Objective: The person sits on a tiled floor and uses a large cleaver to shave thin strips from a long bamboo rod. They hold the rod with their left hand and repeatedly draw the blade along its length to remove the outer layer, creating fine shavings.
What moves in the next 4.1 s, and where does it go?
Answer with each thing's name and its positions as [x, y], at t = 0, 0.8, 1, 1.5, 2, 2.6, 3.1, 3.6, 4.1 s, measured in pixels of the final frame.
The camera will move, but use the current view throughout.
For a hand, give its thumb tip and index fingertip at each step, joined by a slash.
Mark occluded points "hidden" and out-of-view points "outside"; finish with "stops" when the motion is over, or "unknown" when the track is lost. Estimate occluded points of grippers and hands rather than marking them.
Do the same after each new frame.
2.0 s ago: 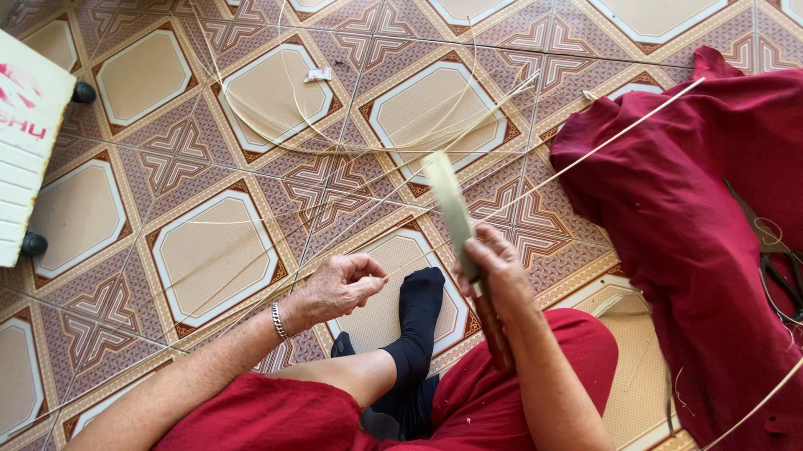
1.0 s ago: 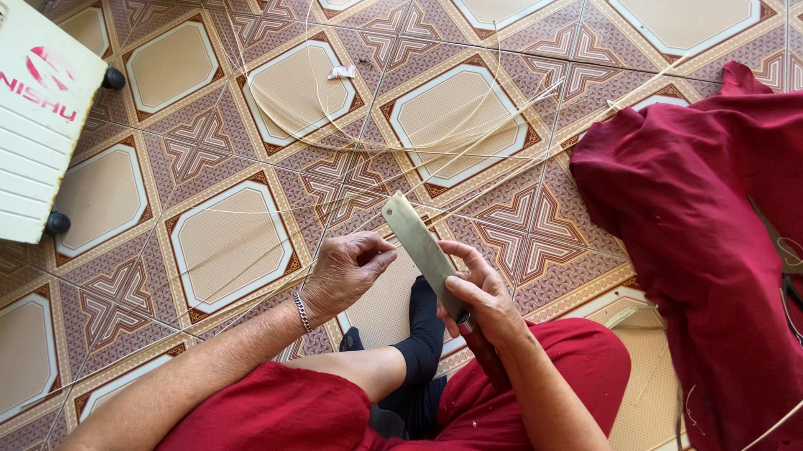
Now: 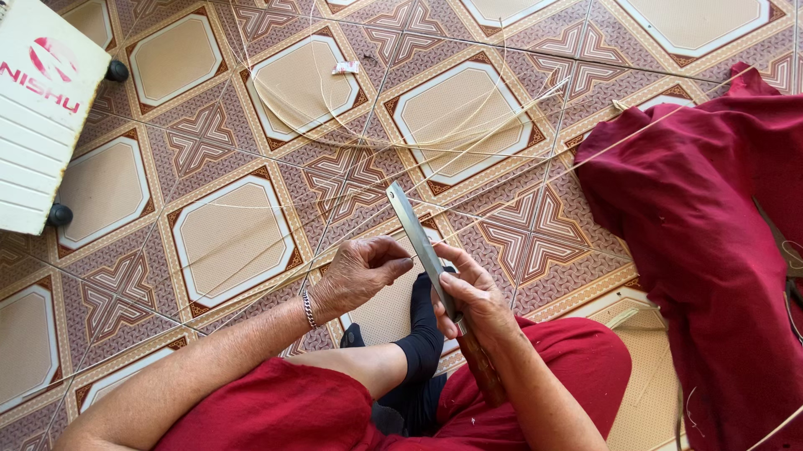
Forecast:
cleaver with wooden handle: [444, 291] [486, 285] [446, 294] [473, 272] [461, 277] [463, 275] [631, 248] [509, 264] [442, 289]
long thin bamboo strip: [444, 238] [418, 236] [418, 242] [420, 247] [419, 261] [418, 254] [388, 254] [410, 261] [408, 265]
left hand: [410, 265]/[410, 263] [403, 253]/[412, 253] [406, 255]/[416, 254] [405, 261]/[412, 260] [408, 272]/[413, 268] [401, 266]/[407, 262] [385, 261]/[389, 258] [389, 272]/[395, 271] [405, 275]/[407, 270]
right hand: [446, 276]/[433, 247] [483, 258]/[461, 225] [446, 276]/[426, 241] [478, 256]/[476, 221] [464, 263]/[456, 238] [470, 260]/[464, 230] [649, 233]/[663, 204] [515, 239]/[509, 219] [444, 272]/[439, 259]

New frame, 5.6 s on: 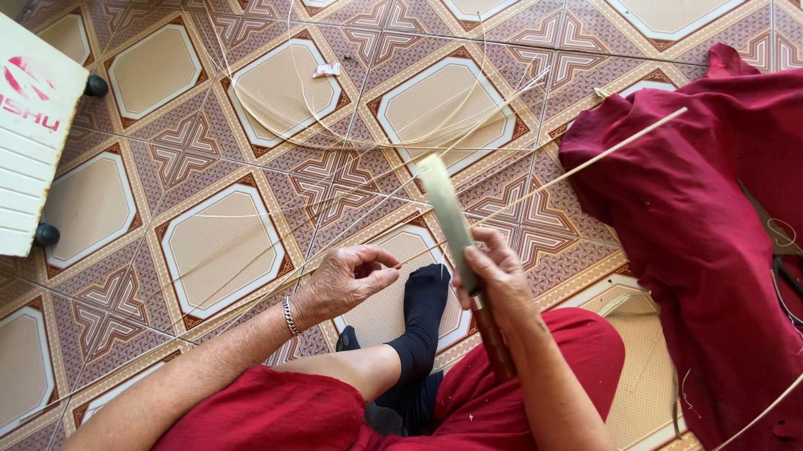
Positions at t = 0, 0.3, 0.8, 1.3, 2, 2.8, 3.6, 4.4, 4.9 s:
cleaver with wooden handle: [465, 264] [428, 286] [464, 266] [464, 264] [498, 252] [613, 242] [507, 246] [418, 287] [417, 283]
long thin bamboo strip: [397, 266] [380, 271] [392, 273] [362, 284] [359, 286] [352, 277] [396, 263] [430, 248] [381, 265]
left hand: [392, 276]/[393, 271] [397, 276]/[402, 270] [390, 278]/[394, 274] [394, 280]/[397, 277] [388, 281]/[391, 278] [373, 276]/[378, 276] [389, 271]/[391, 273] [392, 267]/[400, 266] [393, 265]/[402, 267]
right hand: [470, 248]/[462, 237] [430, 271]/[422, 265] [466, 249]/[458, 249] [468, 249]/[459, 248] [508, 235]/[501, 233] [634, 218]/[617, 210] [510, 228]/[503, 218] [417, 269]/[410, 262] [419, 267]/[413, 261]

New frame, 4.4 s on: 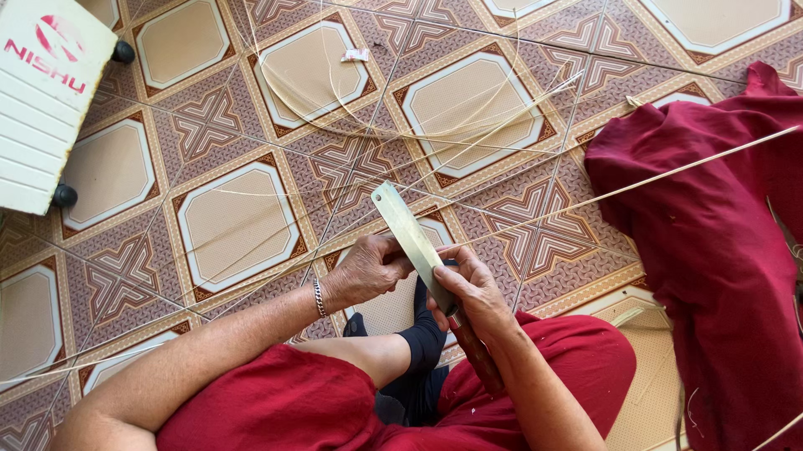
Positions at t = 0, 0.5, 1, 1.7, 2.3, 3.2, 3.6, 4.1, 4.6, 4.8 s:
cleaver with wooden handle: [439, 284] [439, 280] [464, 267] [438, 283] [477, 266] [511, 259] [443, 282] [516, 258] [605, 252] [614, 253]
long thin bamboo strip: [454, 246] [403, 258] [410, 262] [412, 262] [406, 267] [392, 276] [356, 282] [356, 285] [355, 258] [338, 217]
left hand: [414, 261]/[421, 261] [415, 260]/[424, 262] [417, 265]/[421, 265] [420, 269]/[426, 260] [414, 270]/[416, 269] [408, 275]/[410, 274] [419, 275]/[423, 268] [406, 276]/[406, 277] [396, 259]/[395, 255] [399, 262]/[401, 262]
right hand: [440, 266]/[432, 258] [443, 264]/[436, 258] [470, 250]/[461, 245] [444, 268]/[439, 262] [480, 249]/[473, 246] [520, 239]/[517, 238] [448, 270]/[444, 263] [525, 242]/[521, 241] [624, 228]/[610, 224] [636, 229]/[623, 217]

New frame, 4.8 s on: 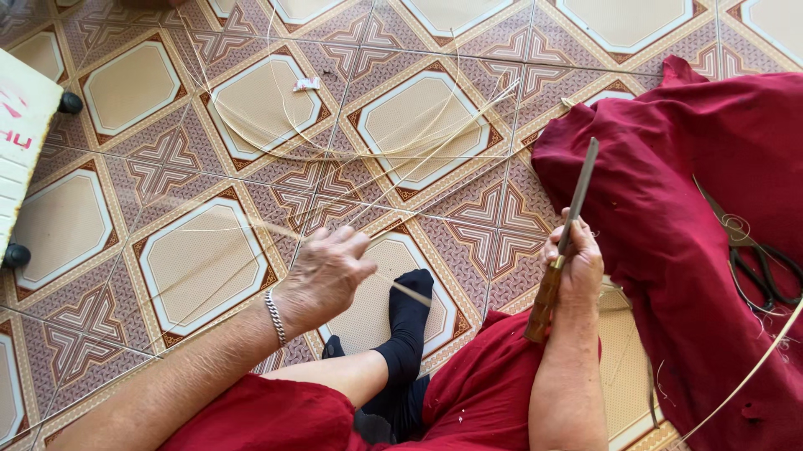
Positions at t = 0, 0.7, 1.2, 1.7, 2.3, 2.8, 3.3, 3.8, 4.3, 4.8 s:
cleaver with wooden handle: [563, 244] [564, 249] [532, 254] [485, 248] [444, 246] [427, 262] [424, 264] [405, 280] [445, 255] [416, 270]
long thin bamboo strip: [299, 237] [535, 200] [514, 219] [471, 207] [411, 238] [396, 252] [395, 257] [419, 242] [417, 249] [436, 231]
left hand: [362, 274]/[365, 275] [481, 259]/[473, 260] [478, 251]/[474, 244] [433, 240]/[458, 216] [375, 265]/[383, 273] [361, 275]/[370, 281] [381, 274]/[383, 274] [385, 271]/[393, 265] [371, 278]/[370, 284] [383, 273]/[383, 271]
right hand: [579, 220]/[567, 211] [582, 227]/[570, 215] [541, 231]/[531, 206] [487, 223]/[475, 205] [445, 229]/[431, 205] [426, 246]/[423, 234] [424, 251]/[422, 244] [406, 268]/[406, 259] [451, 241]/[453, 232] [418, 258]/[419, 249]

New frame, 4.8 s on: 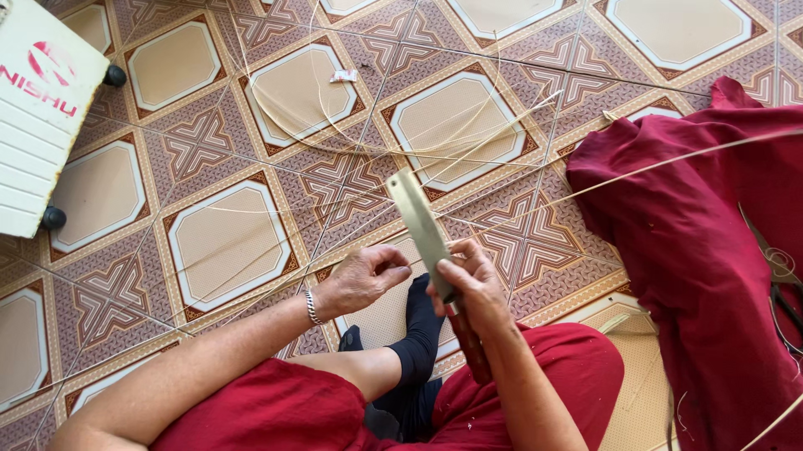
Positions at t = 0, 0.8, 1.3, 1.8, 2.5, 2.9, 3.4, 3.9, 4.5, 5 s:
cleaver with wooden handle: [440, 274] [477, 260] [436, 283] [425, 292] [468, 268] [429, 291] [465, 271] [490, 257] [437, 285] [478, 265]
long thin bamboo strip: [464, 237] [489, 230] [466, 239] [441, 243] [433, 248] [431, 246] [423, 238] [448, 233] [438, 242] [438, 246]
left hand: [406, 274]/[406, 272] [394, 277]/[396, 284] [409, 269]/[413, 268] [404, 263]/[414, 251] [399, 271]/[403, 270] [407, 266]/[416, 255] [402, 265]/[401, 264] [391, 266]/[391, 266] [407, 266]/[410, 264] [400, 269]/[400, 267]
right hand: [444, 263]/[446, 254] [479, 248]/[483, 237] [438, 270]/[436, 255] [423, 277]/[423, 253] [467, 253]/[468, 232] [429, 273]/[429, 251] [465, 249]/[464, 229] [496, 238]/[494, 216] [435, 268]/[434, 250] [479, 248]/[481, 233]

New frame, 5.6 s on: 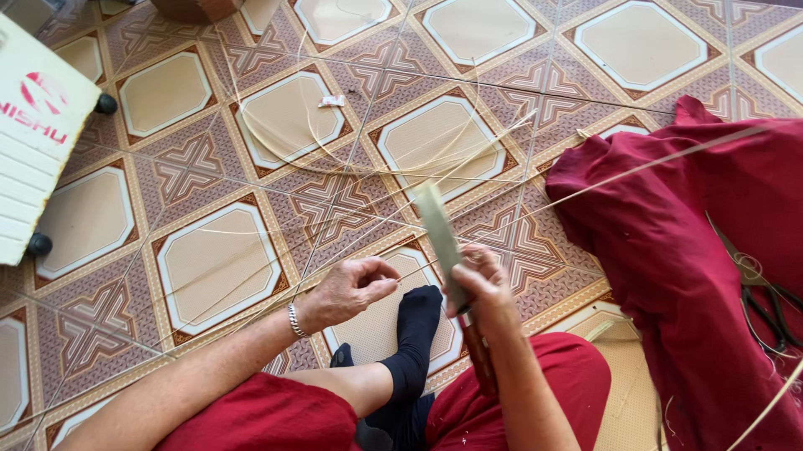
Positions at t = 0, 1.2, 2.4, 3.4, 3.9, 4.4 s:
cleaver with wooden handle: [455, 287] [483, 273] [468, 282] [443, 297] [491, 273] [549, 264]
long thin bamboo strip: [408, 274] [394, 280] [365, 298] [331, 313] [324, 307] [320, 287]
left hand: [393, 287]/[395, 282] [389, 288]/[390, 284] [394, 292]/[392, 287] [401, 291]/[400, 288] [389, 289]/[386, 286] [373, 279]/[371, 279]
right hand: [458, 268]/[457, 251] [484, 255]/[483, 243] [474, 263]/[468, 260] [444, 277]/[435, 274] [499, 252]/[494, 245] [561, 239]/[551, 227]

